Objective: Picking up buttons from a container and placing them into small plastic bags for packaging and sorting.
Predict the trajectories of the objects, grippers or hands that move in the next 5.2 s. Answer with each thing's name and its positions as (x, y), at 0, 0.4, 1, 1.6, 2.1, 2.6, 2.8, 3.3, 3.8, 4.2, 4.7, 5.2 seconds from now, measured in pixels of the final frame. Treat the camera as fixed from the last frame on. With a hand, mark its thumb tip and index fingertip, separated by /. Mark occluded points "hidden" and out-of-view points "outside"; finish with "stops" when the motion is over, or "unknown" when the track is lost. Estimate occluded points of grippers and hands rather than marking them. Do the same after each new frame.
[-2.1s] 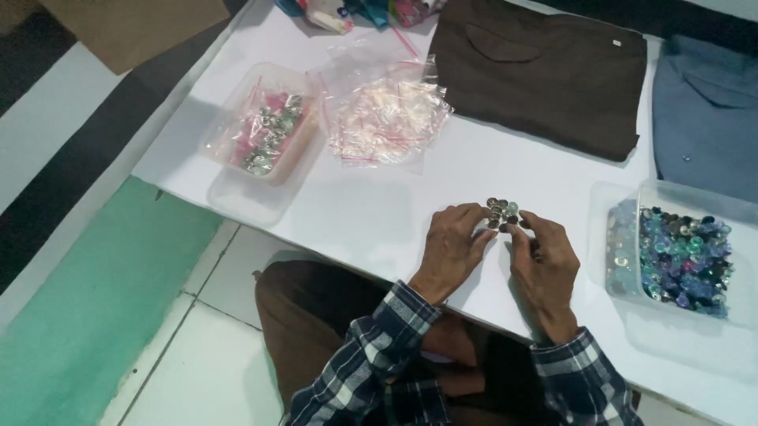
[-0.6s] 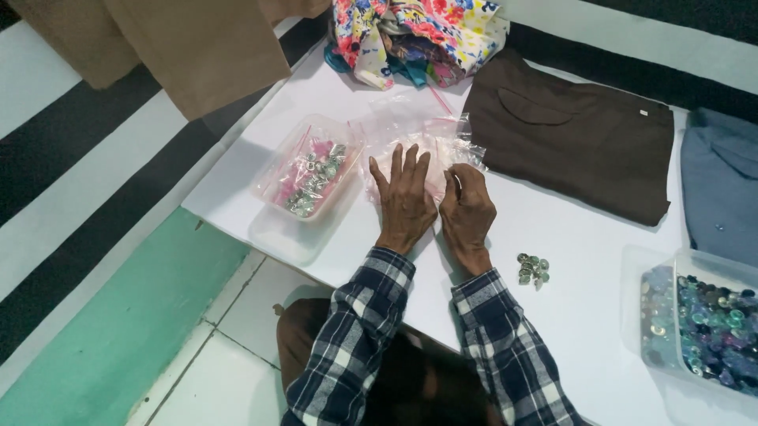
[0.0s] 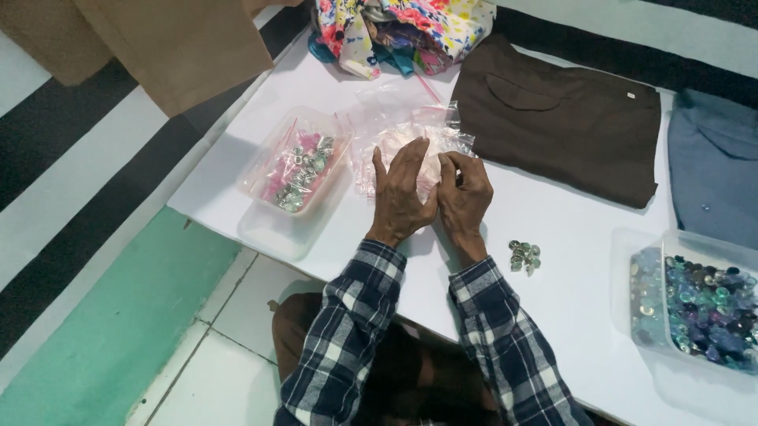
small clear zip bag: hidden (429, 168) (476, 223) (559, 232) (583, 225) (594, 234) (595, 234) (591, 252) (621, 288) (609, 295) (591, 274) (554, 253)
left hand: (435, 187)/(431, 140) (420, 176)/(427, 146) (458, 216)/(462, 207) (552, 245)/(556, 244) (561, 253)/(566, 239) (564, 246)/(574, 242) (559, 242)/(567, 239) (576, 243)/(589, 233) (608, 306)/(630, 296) (587, 301)/(596, 299) (589, 282)/(597, 277) (539, 252)/(546, 254)
right hand: (444, 156)/(443, 157) (444, 154)/(444, 164) (493, 204)/(494, 203) (559, 242)/(567, 232) (581, 254)/(571, 242) (583, 253)/(601, 238) (600, 255)/(604, 242) (610, 263)/(595, 257) (631, 295)/(621, 283) (629, 314)/(621, 303) (553, 308)/(565, 278) (581, 282)/(580, 251)

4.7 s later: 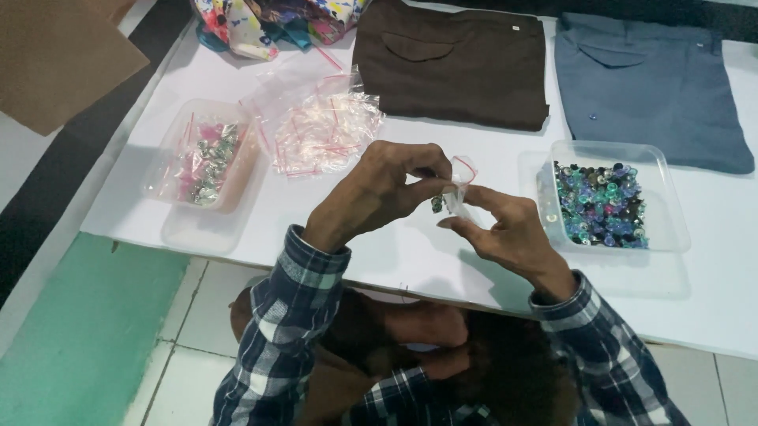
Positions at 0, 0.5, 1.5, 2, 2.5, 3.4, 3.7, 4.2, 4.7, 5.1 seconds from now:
small clear zip bag: (459, 185) (431, 175) (417, 190) (419, 185) (424, 184) (431, 190) (403, 183) (413, 186) (417, 187) (406, 182)
left hand: (450, 189)/(452, 183) (418, 178)/(425, 179) (407, 180)/(408, 188) (408, 178)/(416, 173) (414, 176)/(419, 169) (424, 182)/(426, 174) (395, 177)/(398, 170) (407, 179)/(411, 172) (411, 178)/(415, 172) (397, 179)/(400, 174)
right hand: (444, 226)/(449, 197) (464, 197)/(457, 170) (453, 207)/(452, 161) (457, 206)/(452, 192) (470, 190)/(466, 176) (443, 166)/(435, 159) (453, 201)/(437, 180) (465, 180)/(460, 168) (436, 165)/(423, 148) (450, 200)/(429, 191)

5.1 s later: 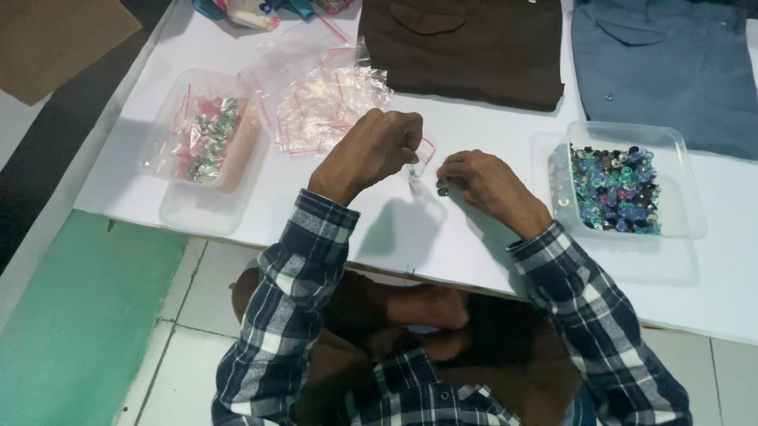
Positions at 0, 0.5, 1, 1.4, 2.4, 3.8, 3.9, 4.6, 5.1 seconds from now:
small clear zip bag: (418, 162) (430, 167) (404, 156) (417, 158) (442, 151) (387, 166) (354, 163) (190, 122) (207, 134)
bunch of gray-green buttons: (443, 186) (430, 184) (402, 169) (414, 173) (442, 163) (391, 179) (362, 174) (197, 127) hidden
left hand: (409, 158)/(413, 153) (422, 160)/(426, 153) (393, 151)/(397, 146) (406, 153)/(411, 148) (436, 152)/(436, 124) (383, 147)/(383, 147) (347, 135)/(344, 128) (176, 123)/(167, 99) (172, 119)/(166, 109)
right hand: (462, 182)/(440, 173) (456, 148)/(444, 131) (450, 192)/(438, 171) (463, 171)/(455, 161) (452, 148)/(451, 139) (404, 175)/(401, 159) (372, 167)/(371, 135) (202, 149)/(203, 138) (240, 168)/(232, 130)

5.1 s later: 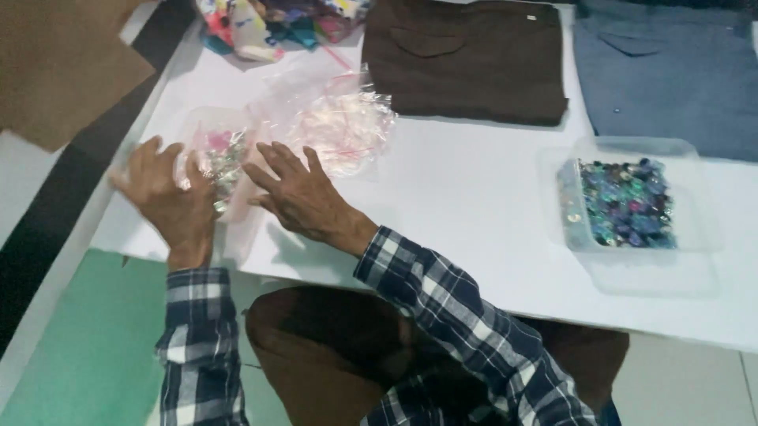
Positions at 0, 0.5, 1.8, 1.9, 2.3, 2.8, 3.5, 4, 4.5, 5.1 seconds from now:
left hand: (189, 158)/(183, 150) (518, 183)/(522, 167) (588, 183)/(606, 170) (582, 187)/(599, 174) (587, 189)/(603, 182) (604, 186)/(614, 181) (602, 181)/(628, 168) (600, 185)/(617, 158) (591, 187)/(614, 166) (587, 180)/(607, 177)
right hand: (255, 201)/(247, 166) (613, 193)/(603, 185) (675, 183)/(641, 175) (680, 182)/(649, 174) (674, 201)/(642, 194) (637, 214)/(628, 212) (624, 227)/(616, 216) (624, 211)/(602, 207) (611, 220)/(607, 210) (653, 182)/(644, 174)

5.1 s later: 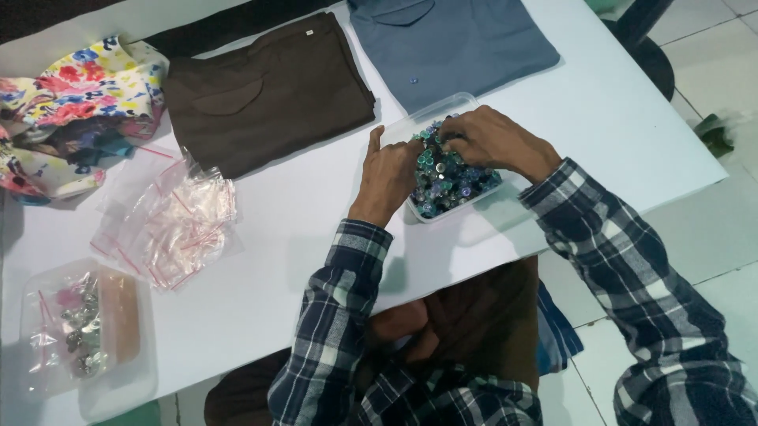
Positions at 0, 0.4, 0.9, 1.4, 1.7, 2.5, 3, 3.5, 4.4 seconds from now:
dark round button: hidden hidden hidden hidden hidden hidden (426, 148) (324, 207) (317, 200)
dark round button: hidden hidden hidden hidden hidden hidden (433, 148) (332, 205) (325, 198)
left hand: (407, 162)/(420, 153) (409, 162)/(424, 154) (417, 159)/(429, 148) (426, 161)/(432, 148) (423, 160)/(428, 154) (415, 155)/(422, 146) (419, 154)/(425, 145) (323, 209)/(322, 202) (312, 203)/(319, 195)
right hand: (448, 145)/(442, 138) (444, 159)/(441, 157) (441, 151)/(430, 155) (432, 153)/(422, 159) (426, 155)/(418, 160) (444, 158)/(429, 157) (438, 153)/(424, 144) (340, 205)/(333, 202) (333, 199)/(330, 194)

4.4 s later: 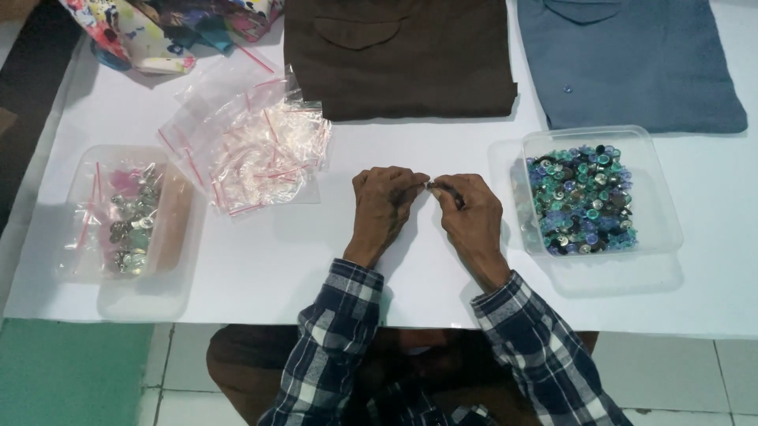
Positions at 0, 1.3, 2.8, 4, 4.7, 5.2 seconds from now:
left hand: (414, 185)/(425, 179) (417, 189)/(426, 178) (544, 222)/(558, 212) (532, 187)/(550, 179) (570, 194)/(582, 179) (561, 185)/(575, 180)
right hand: (438, 189)/(436, 182) (440, 188)/(440, 178) (600, 213)/(599, 206) (575, 222)/(569, 213) (592, 192)/(575, 193) (574, 209)/(568, 199)

